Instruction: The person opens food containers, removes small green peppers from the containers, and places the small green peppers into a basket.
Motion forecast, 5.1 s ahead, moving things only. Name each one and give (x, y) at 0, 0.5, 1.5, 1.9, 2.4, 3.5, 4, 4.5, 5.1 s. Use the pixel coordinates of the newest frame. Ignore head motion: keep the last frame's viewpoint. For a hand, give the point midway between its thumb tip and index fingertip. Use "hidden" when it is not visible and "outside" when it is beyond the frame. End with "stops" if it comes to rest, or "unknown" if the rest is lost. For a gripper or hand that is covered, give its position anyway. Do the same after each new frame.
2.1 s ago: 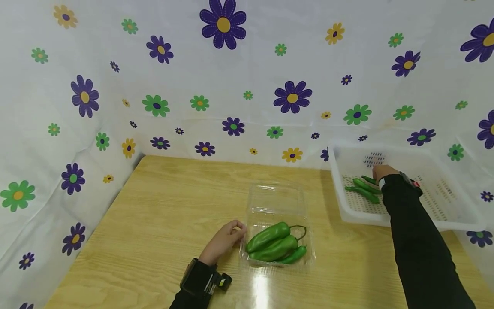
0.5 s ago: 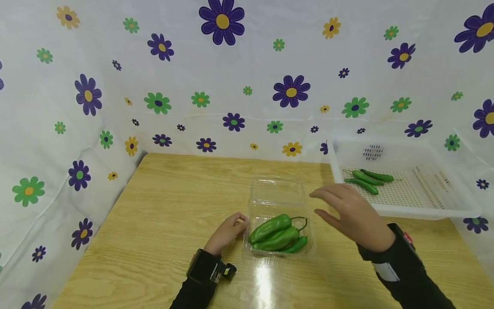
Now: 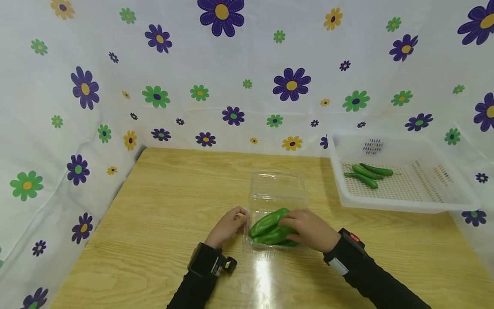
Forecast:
large green pepper: (275, 235) (274, 235) (273, 235) (274, 228) (282, 210) (371, 168) (366, 185) (364, 190) (364, 191)
right hand: (272, 228) (270, 231) (269, 230) (268, 224) (280, 208) (360, 170) (352, 182) (350, 187) (348, 187)

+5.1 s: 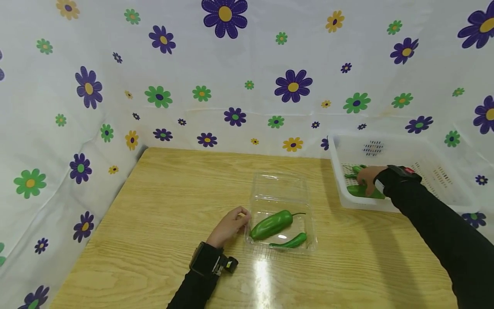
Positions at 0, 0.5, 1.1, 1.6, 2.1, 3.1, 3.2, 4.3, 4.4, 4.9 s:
slim curved green pepper: (293, 242) (293, 242) (293, 242) (290, 243) (288, 242) (293, 213) (310, 197) (392, 166) (391, 168) (385, 173)
right hand: (348, 189) (344, 174) (280, 218) (279, 240) (278, 240) (290, 211) (303, 197) (380, 171) (380, 172) (380, 177)

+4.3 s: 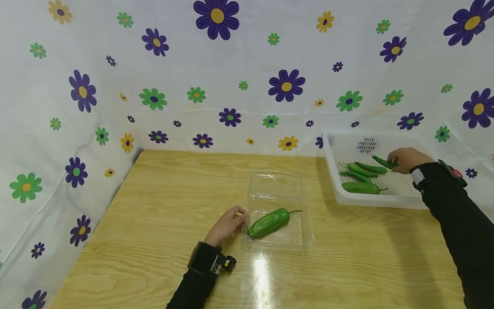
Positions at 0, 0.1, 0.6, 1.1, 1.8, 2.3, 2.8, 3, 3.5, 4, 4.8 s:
slim curved green pepper: (384, 162) (384, 165) (378, 169) (370, 166) (341, 165) (341, 168) (347, 170) stops
right hand: (374, 167) (373, 169) (373, 173) (362, 168) (331, 168) (331, 171) (334, 164) (334, 159) (293, 182) (259, 215) (257, 223)

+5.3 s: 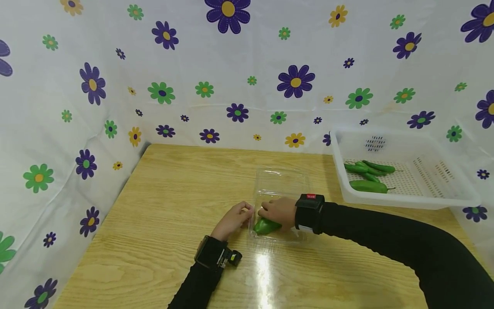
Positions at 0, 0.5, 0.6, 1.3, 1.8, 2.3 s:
large green pepper: (270, 224) (269, 224) (269, 225) (269, 217) (287, 187) (352, 155)
right hand: (262, 219) (262, 218) (262, 219) (262, 212) (281, 185) (337, 159)

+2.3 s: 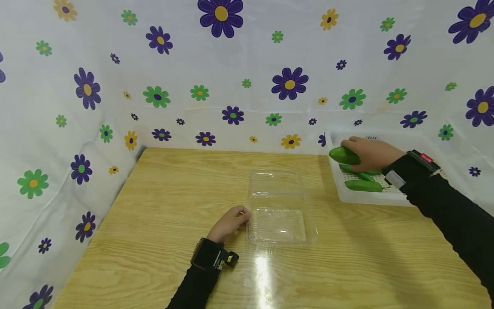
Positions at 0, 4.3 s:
large green pepper: (346, 155) (395, 185)

